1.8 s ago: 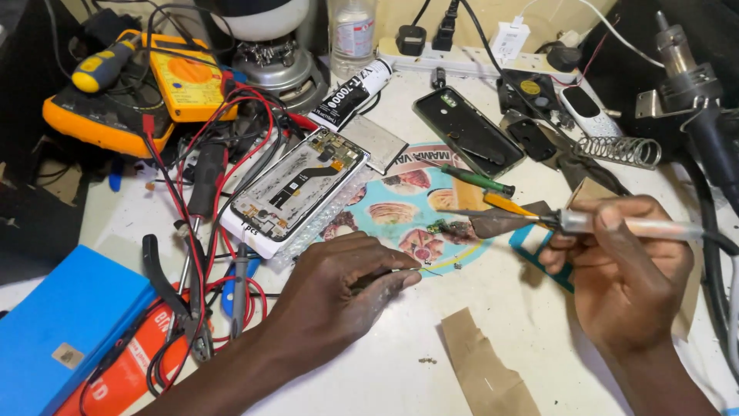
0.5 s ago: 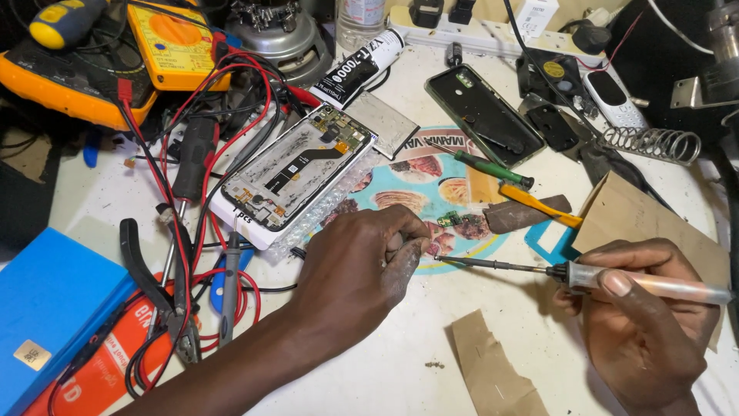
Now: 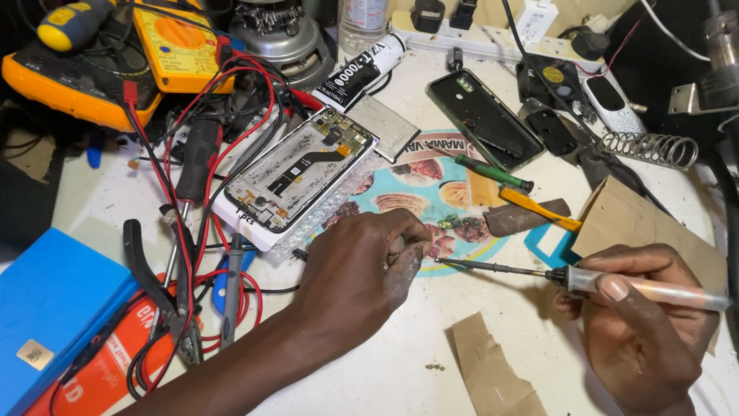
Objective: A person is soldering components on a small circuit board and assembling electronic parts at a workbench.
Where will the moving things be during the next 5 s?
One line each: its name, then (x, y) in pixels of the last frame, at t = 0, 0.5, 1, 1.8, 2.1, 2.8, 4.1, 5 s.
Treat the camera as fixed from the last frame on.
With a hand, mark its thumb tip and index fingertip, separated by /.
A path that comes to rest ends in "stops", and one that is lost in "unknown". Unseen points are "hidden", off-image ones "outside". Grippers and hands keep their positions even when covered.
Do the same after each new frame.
soldering iron with translucent handle: (587, 281) (586, 288) (584, 286) (585, 278) (584, 277) (582, 276) (583, 274) (632, 328)
left hand: (419, 250)/(429, 240) (404, 257)/(437, 243) (403, 266)/(424, 260) (415, 264)/(427, 254) (415, 264)/(426, 253) (415, 265)/(427, 254) (418, 264)/(428, 251) (415, 256)/(430, 262)
right hand: (613, 282)/(601, 272) (612, 295)/(597, 277) (610, 294)/(594, 275) (613, 280)/(602, 272) (609, 279)/(602, 274) (609, 276)/(598, 269) (611, 274)/(599, 269) (618, 329)/(632, 310)

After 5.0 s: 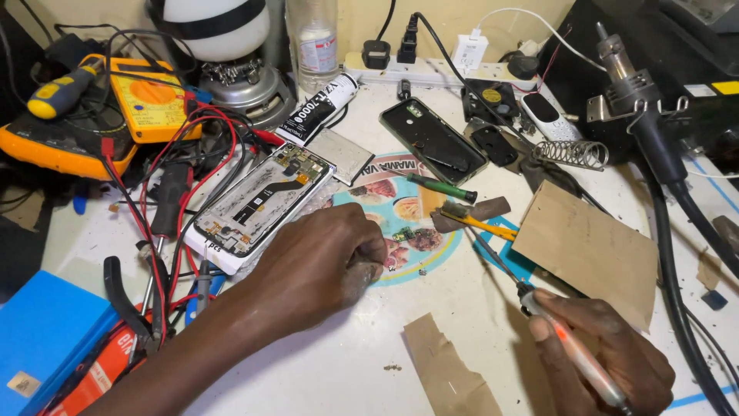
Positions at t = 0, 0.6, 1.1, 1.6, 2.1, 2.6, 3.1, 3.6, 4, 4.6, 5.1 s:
soldering iron with translucent handle: (543, 312) (569, 317) (571, 269) (468, 242) (525, 226) (511, 228) (510, 230) (520, 229) (519, 229) (505, 234) (514, 232)
small green circuit board: (403, 235) (401, 234) (400, 234) (434, 246) (443, 255) (448, 266) (452, 268) (459, 270) (459, 268) (463, 279) (472, 278)
left hand: (362, 268)/(375, 272) (395, 252)/(405, 261) (385, 249)/(396, 232) (443, 253)/(434, 241) (450, 263)/(444, 253) (459, 270)/(449, 262) (461, 274)/(451, 266) (463, 279)/(458, 269) (463, 280)/(453, 268) (470, 289)/(468, 280) (467, 289)/(471, 275)
right hand: (532, 314)/(542, 296) (566, 321)/(573, 302) (553, 298)/(533, 262) (454, 264)/(441, 251) (475, 261)/(490, 230) (464, 268)/(486, 228) (464, 266)/(486, 232) (468, 271)/(497, 229) (496, 266)/(503, 234) (479, 274)/(489, 242) (492, 282)/(497, 244)

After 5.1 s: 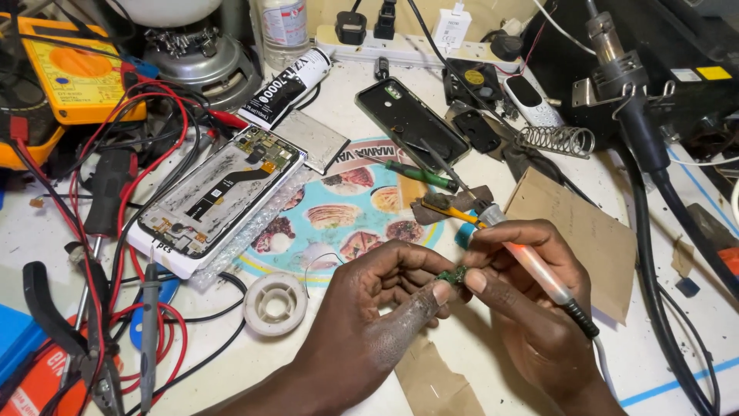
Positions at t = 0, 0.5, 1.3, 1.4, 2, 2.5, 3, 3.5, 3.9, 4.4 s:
soldering iron with translucent handle: (502, 228) (507, 229) (493, 305) (492, 305) (521, 266) (728, 217) (644, 180) stops
small green circuit board: (454, 275) (434, 258) (405, 230) (406, 228) (401, 228) (402, 235) (406, 234) (407, 240) (404, 232) (407, 238)
left hand: (449, 290)/(453, 273) (433, 270)/(436, 253) (397, 237)/(394, 233) (397, 236)/(393, 232) (401, 240)/(409, 225) (403, 242)/(413, 233) (408, 245)/(414, 232) stops
right hand: (476, 280)/(482, 238) (475, 278)/(480, 242) (457, 343)/(468, 324) (462, 338)/(468, 325) (496, 303)/(492, 265) outside/(724, 197) (493, 344)/(487, 329) (466, 339)/(459, 347) (449, 238)/(445, 227) (435, 240)/(422, 232)

